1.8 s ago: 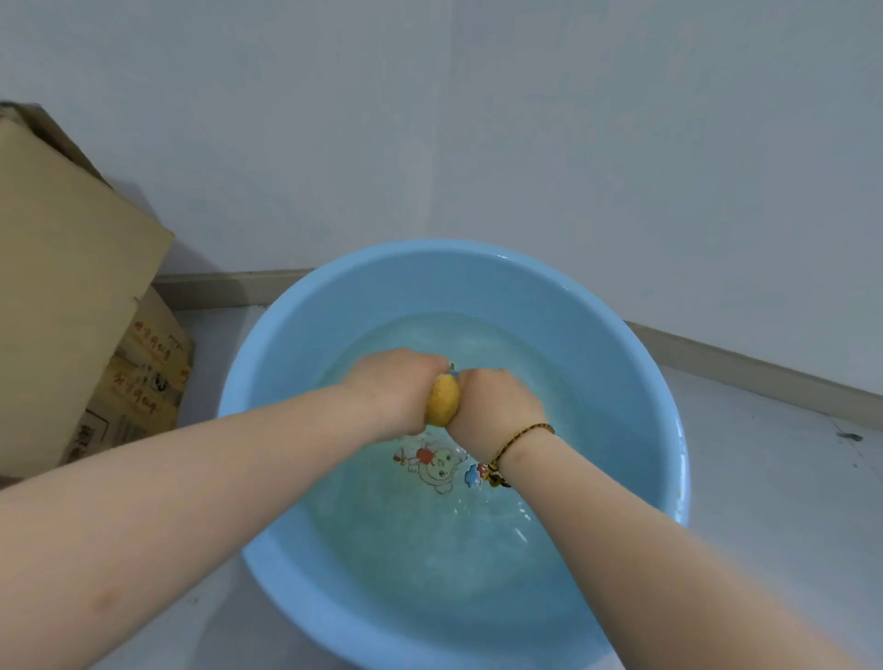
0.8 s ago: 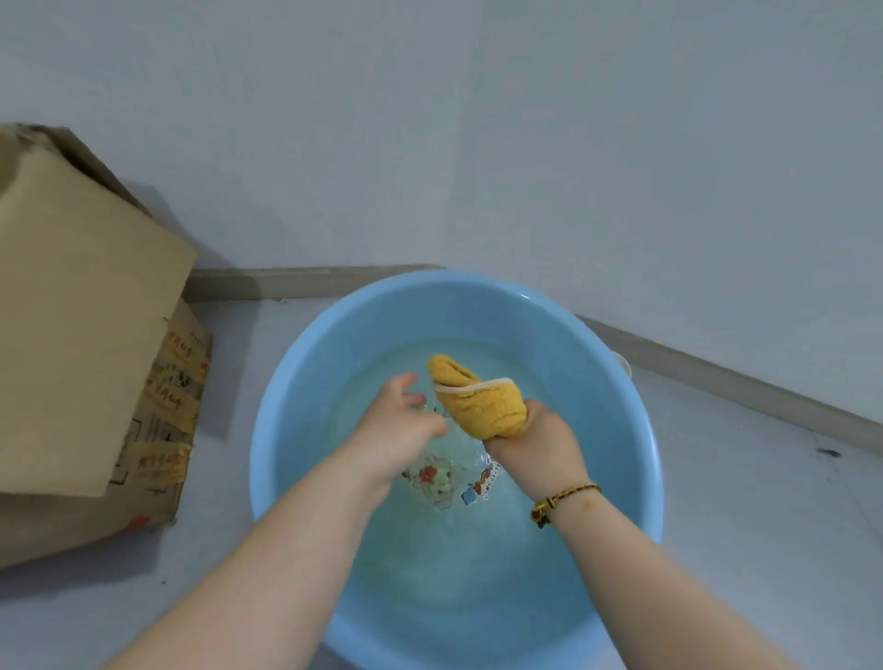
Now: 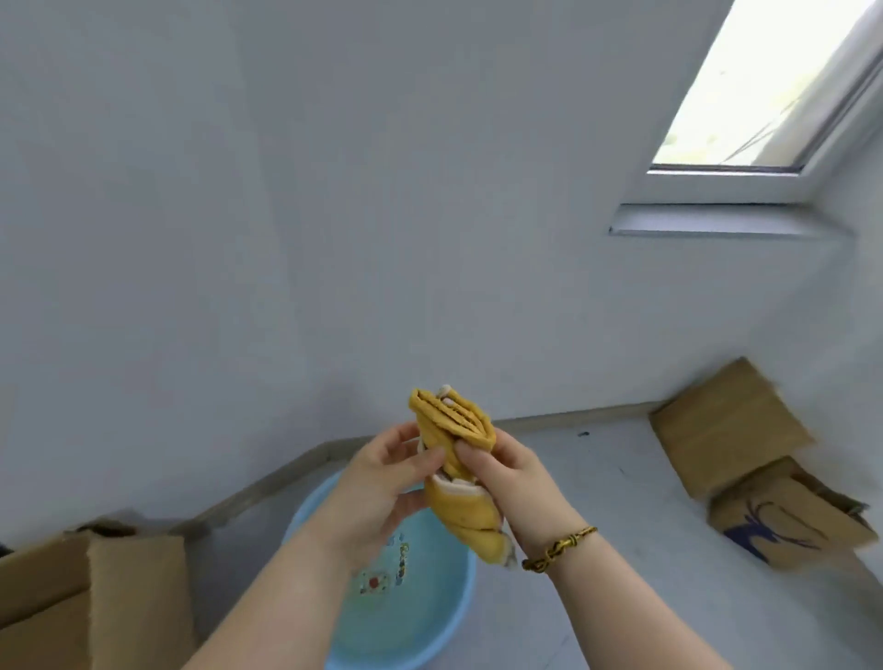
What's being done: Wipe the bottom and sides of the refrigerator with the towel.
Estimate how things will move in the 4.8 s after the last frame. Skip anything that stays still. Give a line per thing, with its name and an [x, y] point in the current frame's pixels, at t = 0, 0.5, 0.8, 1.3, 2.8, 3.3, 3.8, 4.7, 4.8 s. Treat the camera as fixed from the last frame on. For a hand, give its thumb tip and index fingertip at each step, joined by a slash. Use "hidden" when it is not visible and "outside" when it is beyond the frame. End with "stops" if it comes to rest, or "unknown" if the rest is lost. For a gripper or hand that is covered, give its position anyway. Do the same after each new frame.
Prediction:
yellow towel: [461, 477] outside hidden hidden outside hidden hidden outside hidden
left hand: [451, 460]/[450, 430] outside/[814, 662] unknown
right hand: [450, 445]/[440, 435] outside unknown

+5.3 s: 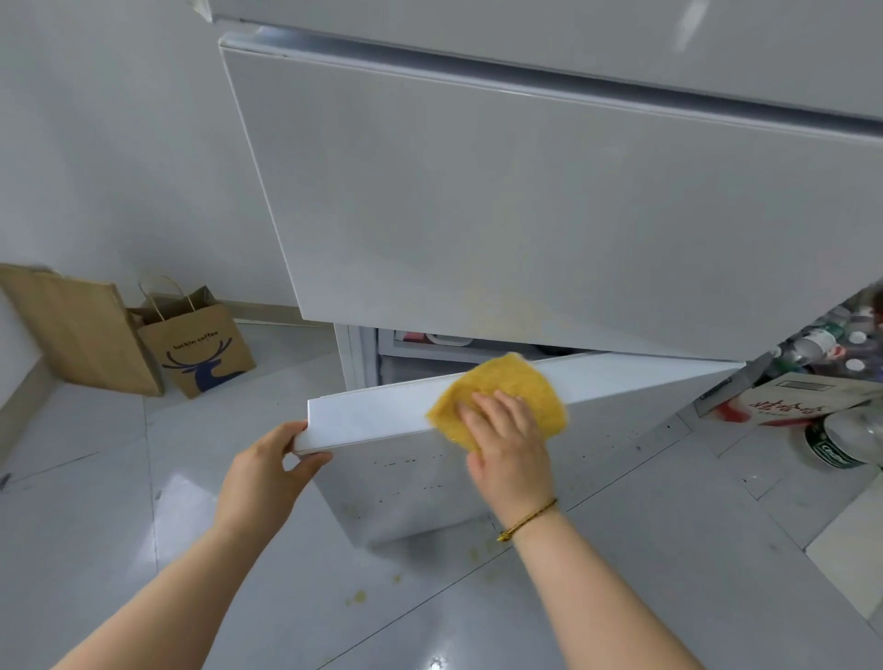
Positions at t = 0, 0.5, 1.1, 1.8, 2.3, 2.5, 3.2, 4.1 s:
yellow towel: [498, 399] [566, 379] [544, 389] [466, 381] [413, 385] [379, 357] [353, 391] [452, 363]
white lower refrigerator door: [504, 459] [505, 436] [477, 431] [464, 431] stops
left hand: [321, 448]/[307, 422] [324, 396]/[320, 381] [324, 341]/[324, 345] [324, 325]/[325, 330] [303, 324]/[321, 336] [277, 319]/[316, 332] [309, 325]/[317, 343] [379, 390]/[377, 360]
right hand: [473, 453]/[463, 405] [538, 396]/[535, 361] [513, 378]/[526, 357] [421, 385]/[437, 360] [407, 383]/[394, 365] [340, 368]/[333, 337] [344, 405]/[323, 388] [434, 377]/[412, 363]

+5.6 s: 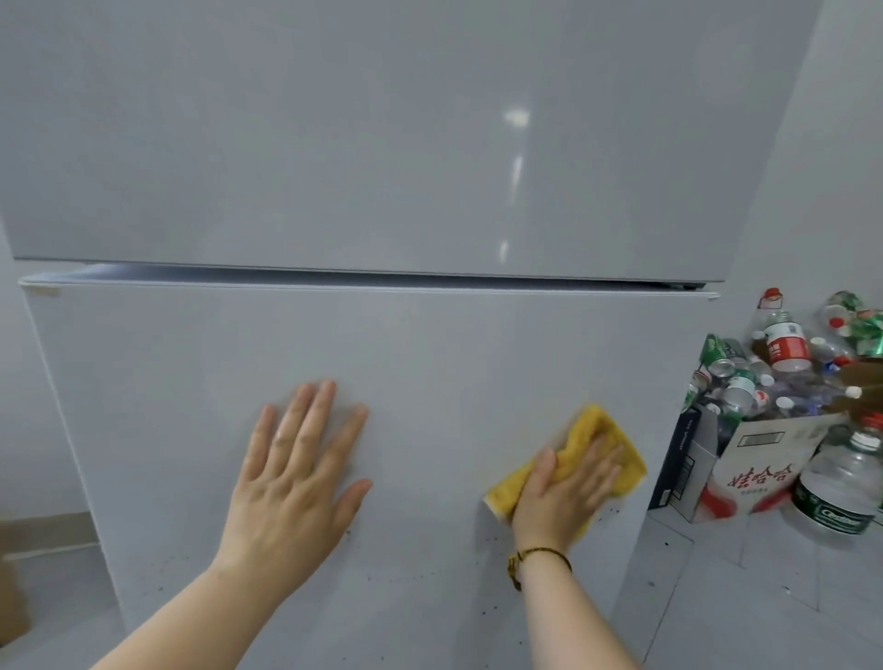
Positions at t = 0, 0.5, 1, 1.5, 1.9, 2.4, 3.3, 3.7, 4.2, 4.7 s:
yellow towel: [573, 470] [626, 385] [654, 347] [599, 414] [552, 558] [481, 519] [392, 428] [291, 554] [203, 458] [215, 468]
left hand: [370, 459]/[353, 393] [379, 471]/[370, 397] [381, 469]/[371, 398] [379, 471]/[370, 396] [373, 466]/[369, 399] [266, 492]/[222, 429] [129, 510]/[66, 433] [93, 506]/[97, 446] [30, 498]/[98, 477] [53, 511]/[89, 455]
right hand: [551, 440]/[595, 422] [598, 362]/[645, 340] [637, 323]/[683, 303] [586, 381]/[628, 372] [567, 528]/[592, 545] [431, 545]/[450, 494] [349, 452]/[335, 398] [260, 602]/[223, 555] [166, 504]/[121, 461] [181, 503]/[143, 470]

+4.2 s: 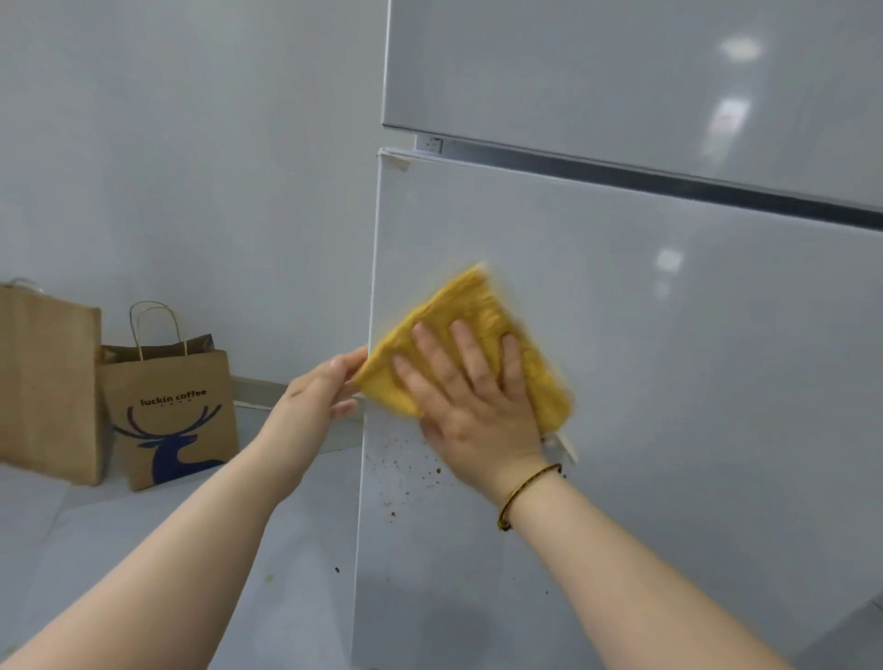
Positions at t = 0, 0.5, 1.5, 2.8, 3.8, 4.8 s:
yellow towel: [462, 359] [476, 371] [415, 573] [545, 585] [698, 577] [799, 570]
left hand: [350, 355]/[388, 351] [364, 370]/[380, 331] [371, 478]/[373, 443] [440, 594]/[442, 533] [494, 611]/[488, 546] [569, 648]/[565, 574]
right hand: [423, 392]/[402, 342] [440, 394]/[418, 356] [413, 588]/[379, 566] [539, 592]/[502, 579] [645, 585]/[655, 558] [757, 553]/[812, 528]

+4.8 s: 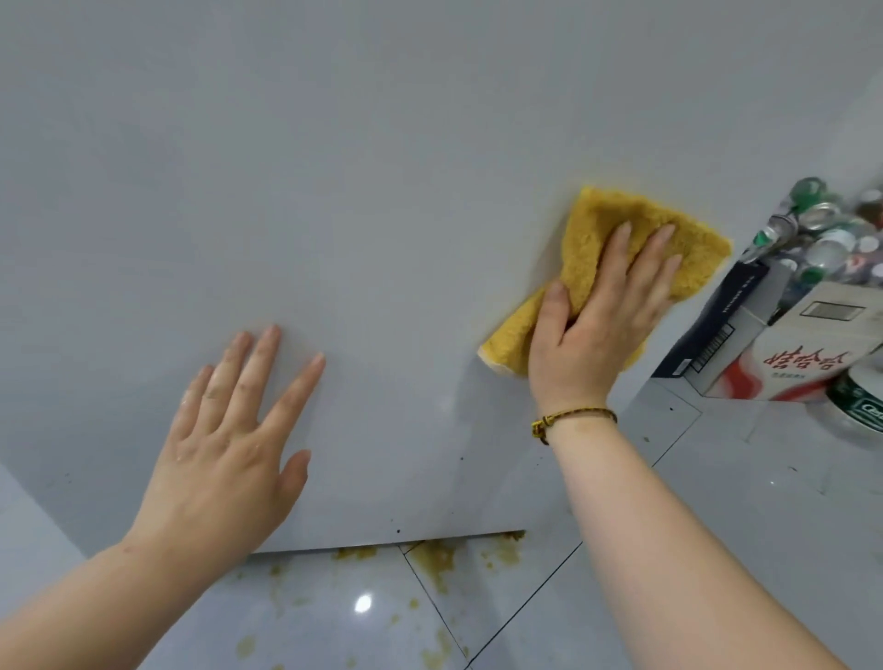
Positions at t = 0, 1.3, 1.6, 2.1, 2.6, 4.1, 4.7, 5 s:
yellow towel: [607, 283] [504, 503] [501, 489] [458, 457] [303, 350] [208, 535] [225, 545] [302, 440]
left hand: [307, 443]/[312, 352] [296, 450]/[308, 364] [301, 447]/[307, 361] [208, 457]/[179, 364] outside outside outside [102, 546]/[120, 445]
right hand: [558, 271]/[625, 226] [527, 479]/[535, 491] [511, 465]/[538, 472] [447, 483]/[409, 456] [285, 402]/[216, 355] [215, 560]/[138, 542] [215, 565]/[162, 559] [295, 468]/[236, 446]

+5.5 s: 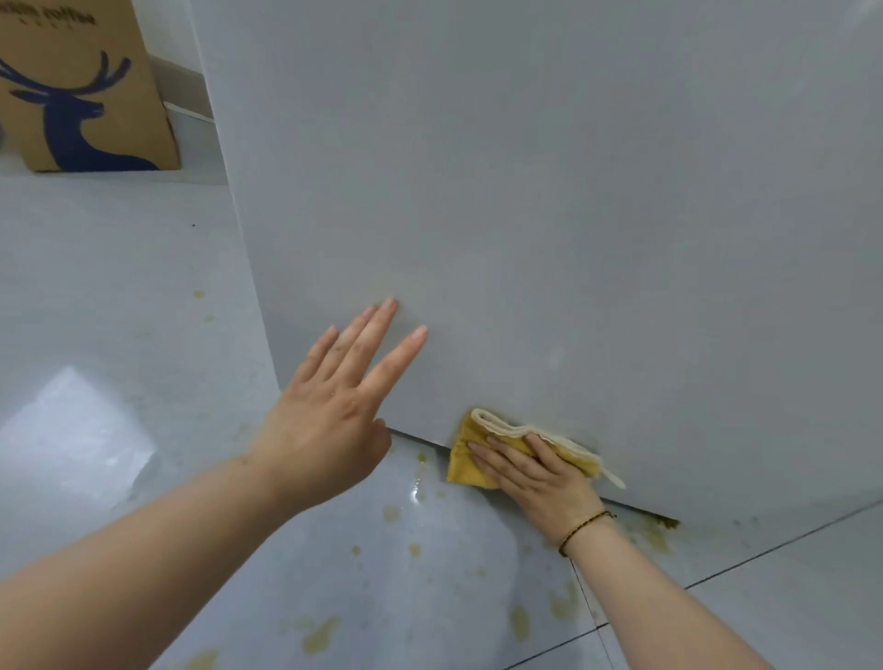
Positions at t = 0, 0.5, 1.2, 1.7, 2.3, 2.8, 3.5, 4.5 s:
yellow towel: [517, 452] [648, 428] [622, 476] [646, 507] [431, 462] [326, 459] hidden hidden
left hand: [371, 414]/[412, 320] [407, 424]/[464, 343] [413, 430]/[459, 355] [406, 435]/[457, 359] [325, 410]/[330, 307] [303, 359]/[316, 265] unknown
right hand: [517, 470]/[477, 440] [620, 439]/[598, 405] [617, 505]/[604, 449] [654, 495]/[713, 496] [421, 450]/[476, 441] [333, 470]/[285, 415] unknown

